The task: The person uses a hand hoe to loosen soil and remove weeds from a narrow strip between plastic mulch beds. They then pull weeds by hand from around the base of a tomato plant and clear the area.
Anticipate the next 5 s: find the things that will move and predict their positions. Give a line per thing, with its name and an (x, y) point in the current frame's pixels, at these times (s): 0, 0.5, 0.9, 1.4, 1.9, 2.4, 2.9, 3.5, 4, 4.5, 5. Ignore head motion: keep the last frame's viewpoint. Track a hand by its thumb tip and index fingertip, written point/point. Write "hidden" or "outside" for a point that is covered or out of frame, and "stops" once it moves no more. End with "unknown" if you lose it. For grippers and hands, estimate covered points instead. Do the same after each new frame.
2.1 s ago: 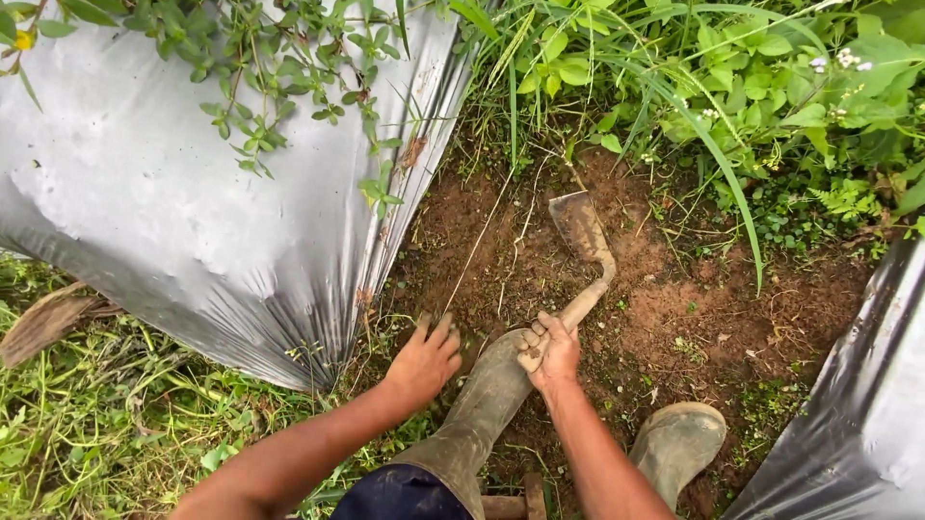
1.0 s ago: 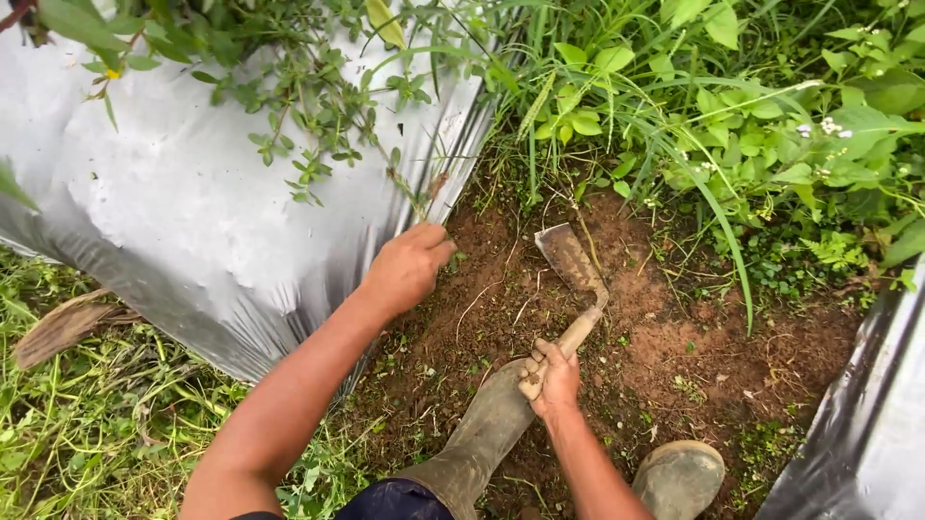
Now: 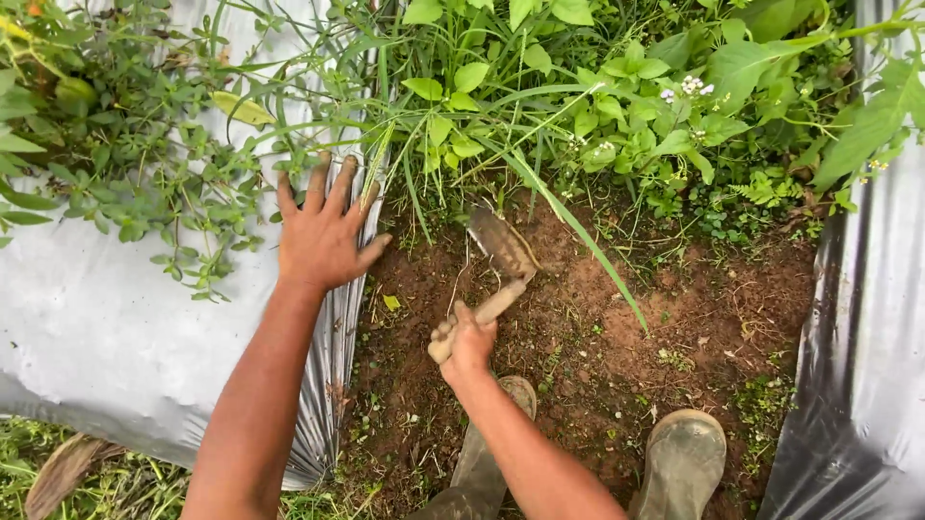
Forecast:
hand hoe with wooden handle: (512, 285) (469, 292) (477, 279) (556, 300) (537, 278) (543, 285) (511, 227) (506, 213) (487, 252) (507, 229) (497, 232)
left hand: (390, 235)/(373, 192) (375, 223)/(373, 182) (375, 227)/(362, 191) (378, 228)/(374, 182) (380, 224)/(372, 185) (381, 224)/(375, 183) (381, 223)/(376, 181) (376, 223)/(375, 185) (369, 218)/(365, 183) stops
right hand: (459, 310)/(467, 313) (425, 318)/(429, 327) (431, 309)/(439, 311) (495, 330)/(506, 331) (494, 310)/(509, 307) (494, 318)/(507, 317) (491, 246)/(482, 252) (510, 231)/(495, 249) (498, 282)/(493, 293) (507, 255)/(494, 269) (490, 244)/(478, 283)

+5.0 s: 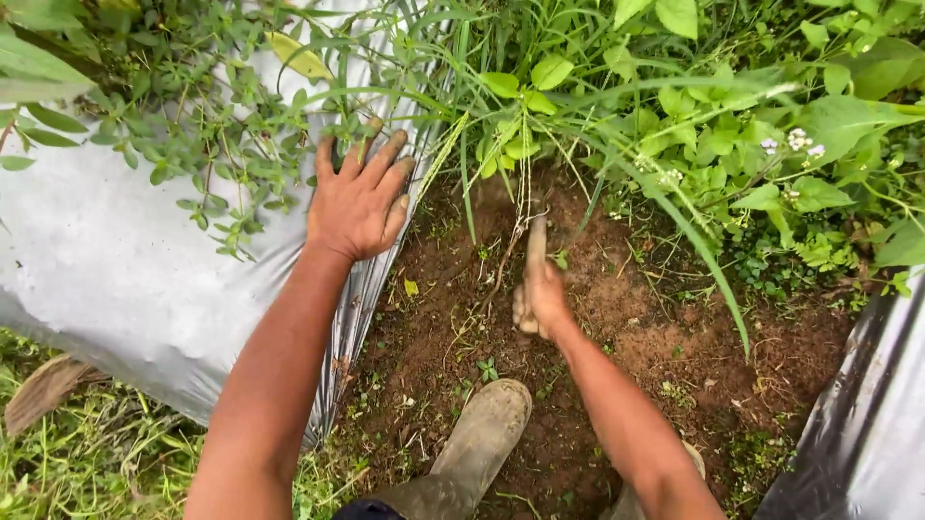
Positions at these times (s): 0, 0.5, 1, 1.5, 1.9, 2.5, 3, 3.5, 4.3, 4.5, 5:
hand hoe with wooden handle: (538, 231) (551, 255) (555, 338) (605, 339) (639, 389) (717, 402) (715, 415) (717, 414) (678, 431) (636, 402) outside
left hand: (406, 191)/(408, 155) (406, 191)/(405, 155) (417, 195)/(415, 150) (414, 199)/(409, 149) (542, 374)/(547, 308) (467, 412)/(480, 395) (473, 282)/(459, 271) (423, 244)/(446, 245) (370, 250)/(320, 182) (235, 203)/(166, 167) (256, 272)/(219, 198)
right hand: (530, 243)/(505, 278) (561, 284)/(559, 289) (583, 362)/(588, 367) (605, 311)/(601, 316) (642, 390)/(650, 393) (667, 400)/(678, 402) (662, 391)/(671, 393) (662, 390)/(669, 392) (650, 372)/(664, 375) (634, 348)/(642, 350) (570, 296)/(594, 257)

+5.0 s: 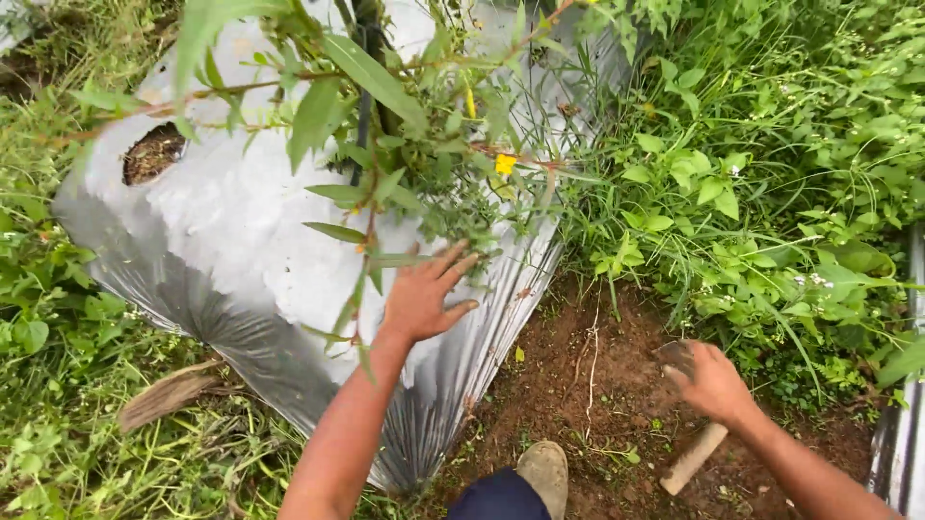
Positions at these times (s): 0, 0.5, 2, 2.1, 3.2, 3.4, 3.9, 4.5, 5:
tall weed with yellow flowers: (376, 144) (376, 144) (376, 144) (376, 144) (238, 171) (255, 208) (261, 228) (265, 212) (272, 208)
left hand: (478, 305)/(475, 255) (450, 274)/(436, 230) (329, 118)/(305, 105) (329, 117)/(303, 94) (307, 134)/(288, 126) (296, 168)/(284, 171) (309, 195)/(294, 187) (319, 169)/(305, 160) (308, 173)/(294, 162)
right hand: (667, 372)/(680, 348) (467, 287)/(470, 260) (396, 143)/(404, 160) (393, 140)/(402, 160) (429, 116)/(425, 131) (426, 143)/(428, 167) (397, 133)/(405, 153) (407, 137)/(404, 138) (398, 180)/(401, 183)

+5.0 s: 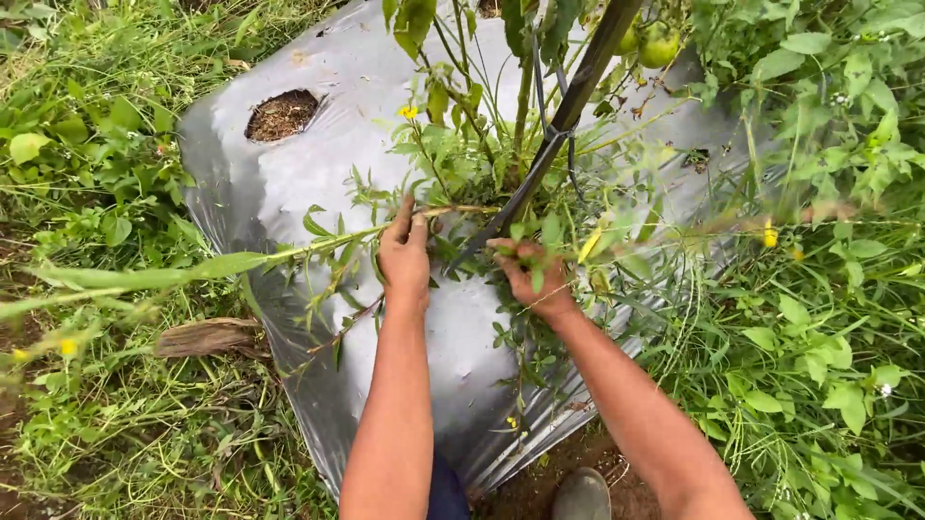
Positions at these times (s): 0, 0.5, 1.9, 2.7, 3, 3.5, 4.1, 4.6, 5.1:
tall weed with yellow flowers: (369, 235) (366, 243) (358, 234) (360, 296) (118, 496) outside outside outside (111, 165)
left hand: (418, 218)/(408, 199) (412, 226)/(404, 207) (425, 248)/(436, 241) (374, 365)/(367, 363) (265, 484)/(239, 475) outside outside outside (297, 384)/(271, 349)
right hand: (502, 253)/(504, 256) (484, 278)/(497, 277) (460, 277)/(456, 253) (407, 388)/(426, 386) (294, 515)/(301, 516) outside outside outside outside/(231, 496)

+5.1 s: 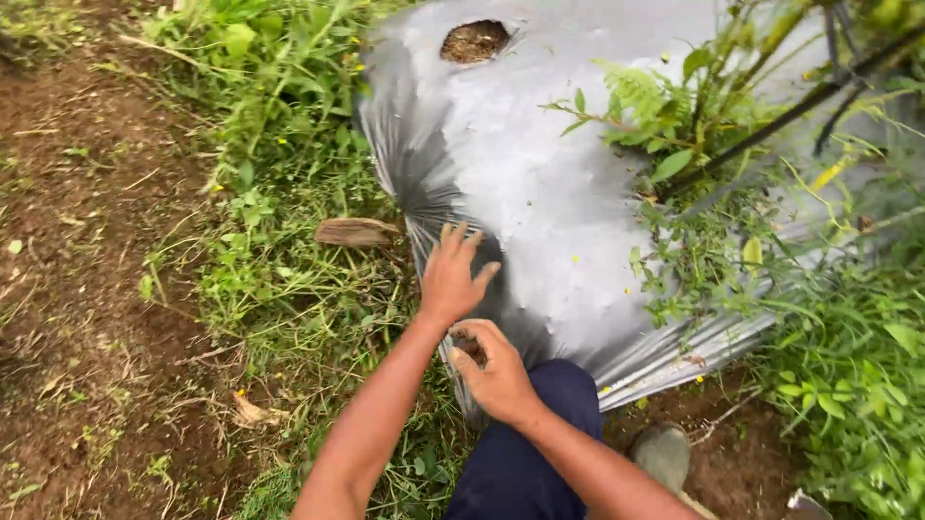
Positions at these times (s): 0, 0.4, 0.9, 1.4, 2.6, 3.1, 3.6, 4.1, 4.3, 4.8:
clump of small-leaved creeping weeds: (697, 253) (697, 253) (697, 253) (706, 273) (737, 274) (753, 297) (714, 299) (715, 299) (707, 304) (716, 308)
left hand: (496, 265)/(477, 232) (653, 291)/(640, 223) (721, 308)/(749, 269) (683, 262)/(686, 215) (693, 266)/(680, 215) (700, 264)/(685, 205) (683, 265)/(674, 209) (665, 186)/(648, 160) (655, 191)/(658, 174) (644, 201)/(652, 201)
right hand: (458, 350)/(453, 332) (668, 301)/(672, 282) (724, 210)/(789, 172) (692, 206)/(706, 200) (725, 210)/(722, 207) (726, 247)/(730, 221) (711, 229)/(708, 234) (691, 248)/(702, 247) (687, 242)/(701, 232) (725, 233)/(716, 233)

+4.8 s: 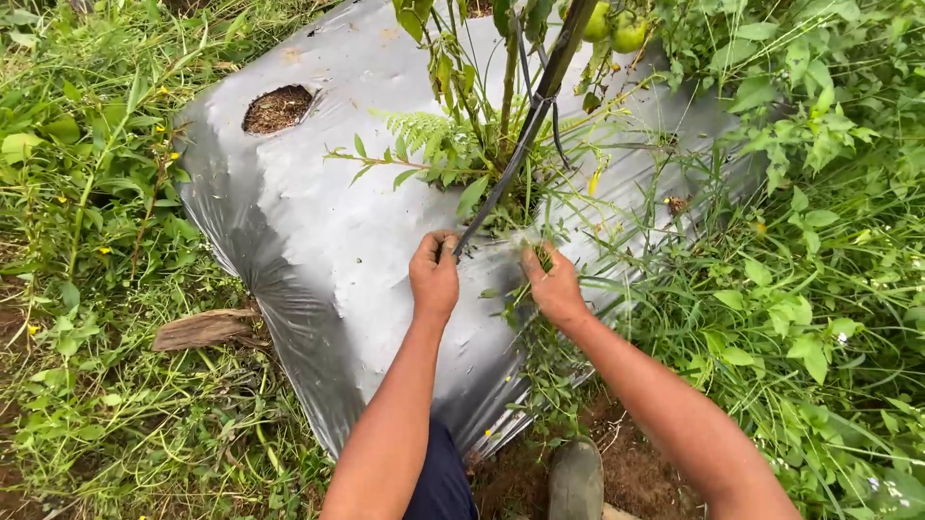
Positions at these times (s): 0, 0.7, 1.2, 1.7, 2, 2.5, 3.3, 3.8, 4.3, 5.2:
clump of small-leaved creeping weeds: (546, 332) (436, 284) (444, 285) (482, 292) (480, 294) (472, 314) (63, 259) hidden hidden hidden
weathered piece of wood: (204, 329) (204, 329) (204, 329) (204, 329) (204, 329) (204, 329) (204, 329) (204, 329) (204, 329) (206, 435)
pile of loose pulled weeds: (210, 416) (210, 416) (210, 416) (210, 416) (210, 416) (210, 416) (210, 416) (210, 416) (210, 416) (110, 455)
left hand: (452, 243)/(460, 242) (440, 278)/(430, 252) (452, 269)/(410, 259) (478, 259)/(450, 252) (521, 278)/(464, 245) (464, 322)/(449, 272) (38, 307)/(28, 268) (298, 317)/(291, 291) (322, 431)/(288, 392) (207, 436)/(172, 463)
right hand: (534, 256)/(533, 256) (521, 393)/(533, 338) (578, 503)/(555, 495) (529, 295)/(532, 271) (478, 316)/(472, 292) (468, 321)/(458, 291) (294, 369)/(287, 351) (312, 352)/(296, 331) (342, 391)/(319, 375) (296, 361)/(287, 326)

